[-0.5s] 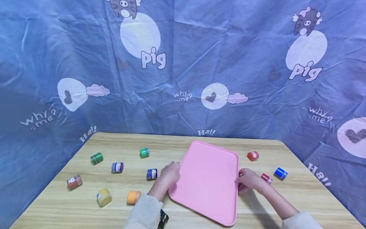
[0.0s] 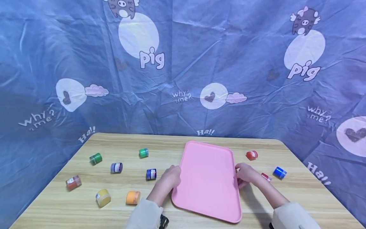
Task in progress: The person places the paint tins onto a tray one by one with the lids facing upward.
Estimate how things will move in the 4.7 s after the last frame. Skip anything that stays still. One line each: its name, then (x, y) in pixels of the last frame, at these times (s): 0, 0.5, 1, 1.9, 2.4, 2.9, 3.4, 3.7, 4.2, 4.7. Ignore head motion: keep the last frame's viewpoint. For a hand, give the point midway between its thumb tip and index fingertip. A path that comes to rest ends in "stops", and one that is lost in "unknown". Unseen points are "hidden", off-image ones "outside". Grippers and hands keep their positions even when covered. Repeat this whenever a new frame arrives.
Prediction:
dark red paint tin: (266, 177) (266, 177) (266, 177) (266, 177) (266, 177) (264, 178) (262, 179) (260, 177) (258, 175) (256, 175)
right hand: (241, 177) (239, 173) (238, 177) (236, 179) (249, 170) (270, 182) (271, 179) (266, 180) (262, 179) (259, 179)

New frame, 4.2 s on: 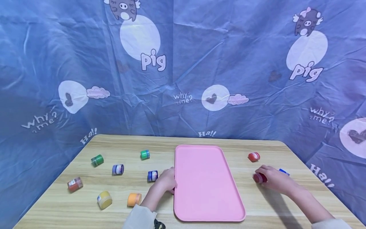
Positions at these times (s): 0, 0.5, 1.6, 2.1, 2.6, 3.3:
dark red paint tin: (260, 177) (258, 177) (245, 167) (234, 158) (227, 154) (219, 150)
right hand: (264, 181) (262, 181) (249, 170) (238, 162) (229, 157) (221, 152)

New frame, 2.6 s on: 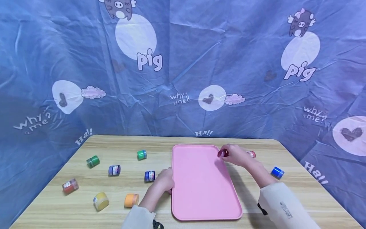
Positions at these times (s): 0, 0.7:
dark red paint tin: (224, 153) (216, 149)
right hand: (226, 156) (218, 151)

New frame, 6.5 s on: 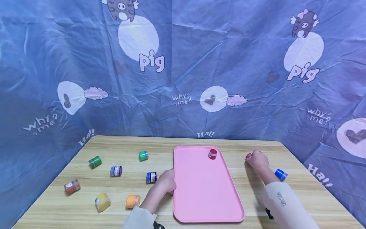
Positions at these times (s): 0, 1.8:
bright red paint tin: (249, 157) (234, 155)
right hand: (255, 162) (240, 158)

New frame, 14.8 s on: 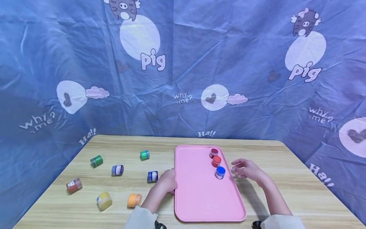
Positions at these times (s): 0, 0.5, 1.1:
right hand: (238, 170) (237, 175) (237, 179)

